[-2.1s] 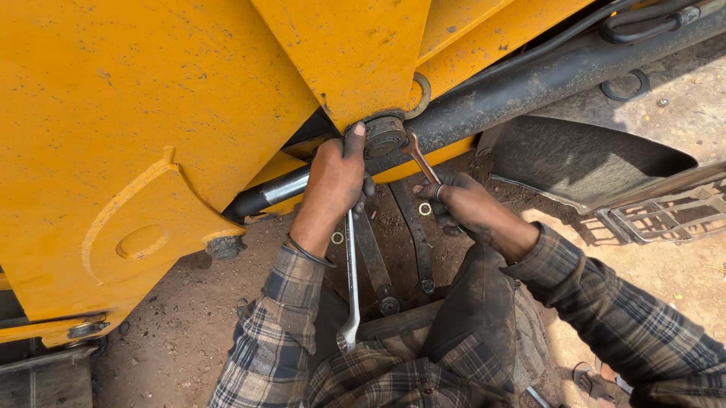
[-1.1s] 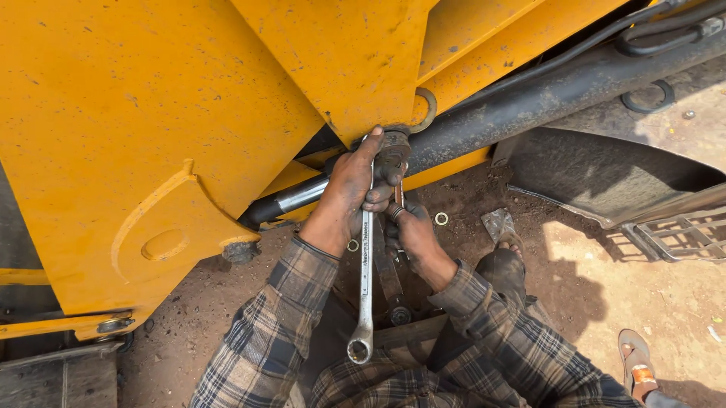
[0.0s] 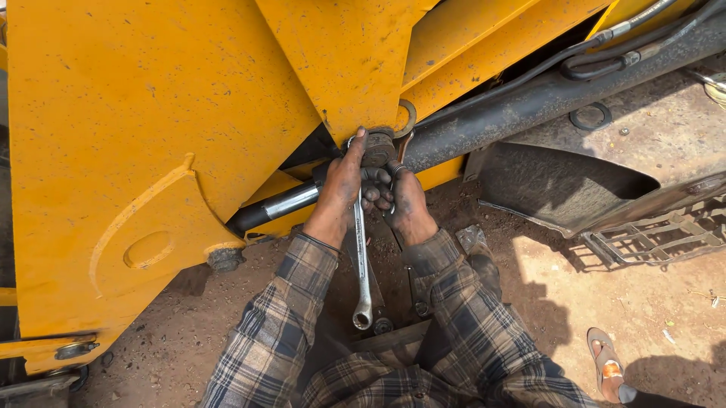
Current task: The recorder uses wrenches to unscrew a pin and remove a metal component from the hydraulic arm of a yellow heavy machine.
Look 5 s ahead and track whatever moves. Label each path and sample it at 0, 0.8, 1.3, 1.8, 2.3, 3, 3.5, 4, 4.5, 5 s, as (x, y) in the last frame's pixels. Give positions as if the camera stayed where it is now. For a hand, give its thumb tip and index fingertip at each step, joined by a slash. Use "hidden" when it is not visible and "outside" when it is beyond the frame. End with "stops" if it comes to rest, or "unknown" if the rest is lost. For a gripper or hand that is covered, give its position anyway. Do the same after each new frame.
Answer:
long silver ring wrench: (360, 235) (395, 245) (388, 254) (390, 247) (381, 237) (408, 224) (409, 228) (389, 230) (381, 203) (388, 209)
rusty brown open-end wrench: (398, 173) (444, 191) (401, 244) (428, 173) (431, 148) (413, 150) (431, 152) (442, 149) (443, 147) (446, 158)
left hand: (361, 132)/(381, 160) (346, 164)/(382, 164) (375, 171)/(376, 165) (386, 154)/(373, 172) (368, 135)/(388, 156) (380, 128)/(387, 152) (383, 128)/(388, 153) (378, 132)/(399, 145) (380, 134)/(388, 157) (372, 137)/(391, 151)
right hand: (395, 159)/(388, 177) (424, 195)/(428, 210) (391, 241)/(390, 264) (430, 200)/(428, 163) (456, 160)/(432, 136) (423, 165)/(421, 144) (418, 173)/(442, 162) (427, 182)/(452, 174) (432, 152)/(435, 149) (449, 168)/(457, 165)

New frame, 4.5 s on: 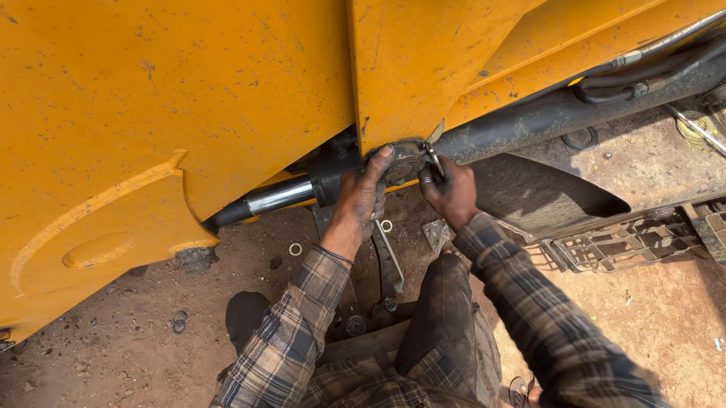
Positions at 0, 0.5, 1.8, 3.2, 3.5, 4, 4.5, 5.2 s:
rusty brown open-end wrench: (438, 167) (442, 180) (428, 190) (431, 171) (427, 169) (429, 183) (430, 177) (445, 163)
left hand: (388, 153)/(387, 176) (380, 156)/(392, 170) (371, 159)/(387, 180) (357, 154)/(374, 168) (357, 152)/(376, 169) (362, 150)/(364, 175) (359, 155)/(371, 174) (357, 156)/(355, 177)
right hand: (426, 171)/(429, 167) (447, 193)/(450, 188) (403, 202)/(433, 203) (440, 175)/(433, 164) (406, 190)/(436, 171) (418, 201)/(429, 198) (426, 187)/(427, 179) (455, 173)/(465, 174)

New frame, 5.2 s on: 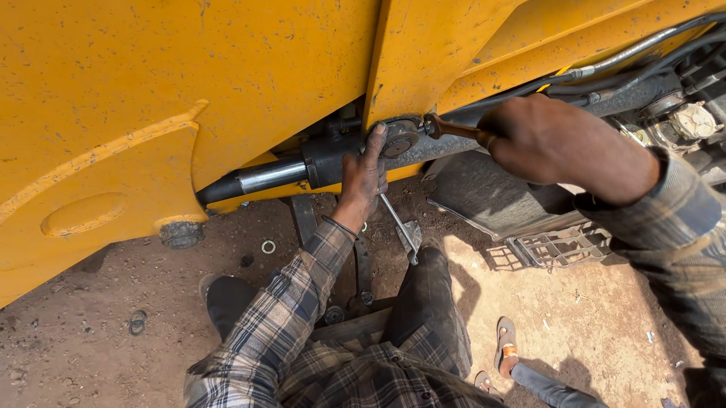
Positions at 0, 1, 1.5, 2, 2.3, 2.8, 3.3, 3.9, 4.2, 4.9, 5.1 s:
long silver ring wrench: (387, 204) (385, 205) (381, 198) (384, 198) (382, 193) (379, 195) (382, 197) (385, 195) (380, 197) (381, 197) (373, 195)
rusty brown open-end wrench: (476, 135) (461, 157) (431, 166) (426, 170) (477, 154) (457, 138) (448, 150) (465, 175) (483, 137) (456, 144) (444, 155)
left hand: (384, 135)/(375, 158) (386, 134)/(385, 164) (379, 128)/(383, 151) (380, 137)/(371, 167) (378, 124)/(377, 149) (378, 123)/(374, 154) (378, 123)/(380, 145) (382, 121)/(375, 154) (389, 121)/(375, 159) (386, 121)/(380, 154) (384, 126)/(378, 163)
right hand: (488, 141)/(491, 147) (472, 171)/(481, 175) (413, 175)/(423, 183) (416, 174)/(422, 182) (484, 167)/(465, 140) (471, 150)/(463, 130) (449, 169)/(456, 144) (476, 187)/(468, 176) (496, 150)/(492, 155) (466, 161)/(473, 162) (443, 177)/(457, 173)

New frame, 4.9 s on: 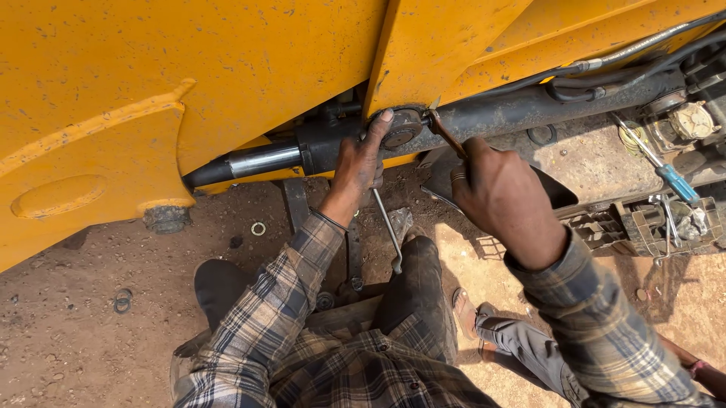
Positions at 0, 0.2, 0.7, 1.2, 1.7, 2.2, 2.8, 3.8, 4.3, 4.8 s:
long silver ring wrench: (378, 199) (369, 196) (366, 203) (373, 200) (370, 200) (357, 207) (354, 203) (364, 202) stops
rusty brown open-end wrench: (459, 150) (446, 158) (421, 145) (485, 163) (469, 142) (453, 162) (414, 146) (480, 142) (449, 150) (489, 146)
left hand: (387, 120)/(379, 153) (385, 125)/(376, 163) (383, 131)/(377, 166) (387, 125)/(373, 161) (384, 124)/(379, 162) (392, 127)/(367, 166) (387, 129)/(371, 168) (396, 119)/(378, 160) (390, 116)/(367, 159) (392, 124)/(387, 149)
right hand: (468, 168)/(476, 170) (443, 182)/(457, 178) (411, 140)/(416, 138) (492, 183)/(482, 156) (477, 153)/(473, 147) (455, 178)/(458, 181) (394, 142)/(395, 133) (493, 146)/(480, 136) (448, 172)/(460, 168) (491, 152)/(487, 140)

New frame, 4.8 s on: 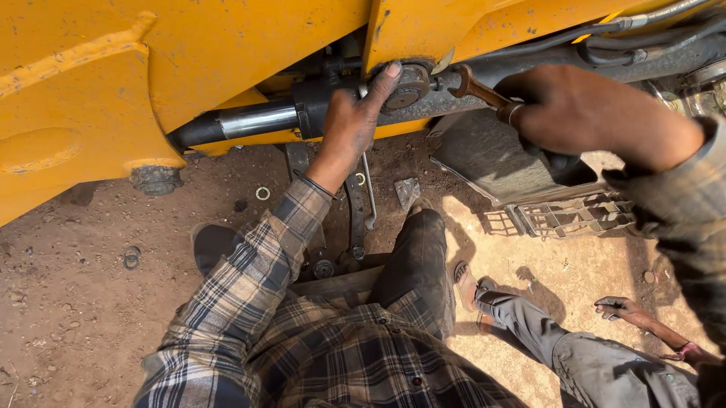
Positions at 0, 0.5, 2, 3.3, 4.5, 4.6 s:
rusty brown open-end wrench: (498, 102) (473, 87) (466, 95) (463, 136) (451, 123) (439, 120)
left hand: (394, 76)/(390, 107) (393, 78)/(374, 122) (390, 80)/(382, 118) (393, 85)/(382, 125) (395, 80)/(377, 125) (393, 80)/(383, 121)
right hand: (500, 108)/(496, 97) (479, 84)/(481, 87) (468, 101)/(478, 100) (467, 146)/(461, 138) (431, 128)/(439, 140) (417, 125)/(426, 145)

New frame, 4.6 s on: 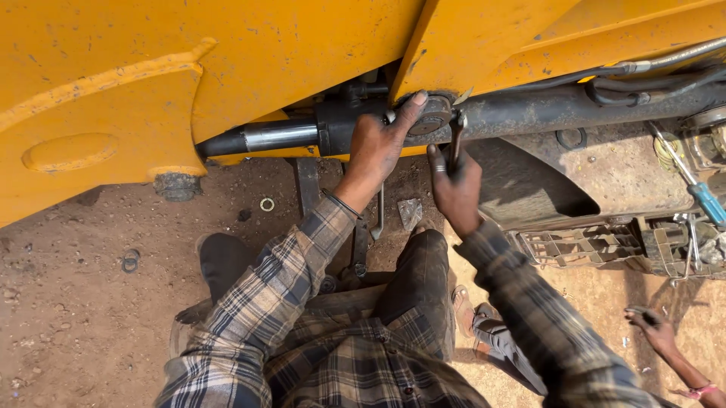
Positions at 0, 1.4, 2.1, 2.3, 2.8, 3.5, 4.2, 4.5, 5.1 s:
rusty brown open-end wrench: (456, 145) (499, 138) (479, 144) (456, 143) (442, 137) (498, 147) (485, 144) (474, 147) (439, 122)
left hand: (422, 105)/(406, 142) (426, 103)/(399, 142) (424, 101)/(400, 142) (421, 102)/(390, 142) (421, 106)/(394, 148) (421, 104)/(399, 145) (421, 106)/(398, 145) (421, 104)/(401, 144) (412, 105)/(393, 141)
right hand: (434, 148)/(440, 168) (510, 152)/(511, 154) (479, 155)/(484, 158) (440, 141)/(436, 163) (438, 141)/(436, 131) (511, 160)/(506, 148) (488, 153)/(495, 148) (469, 158)/(482, 162) (417, 105)/(425, 96)

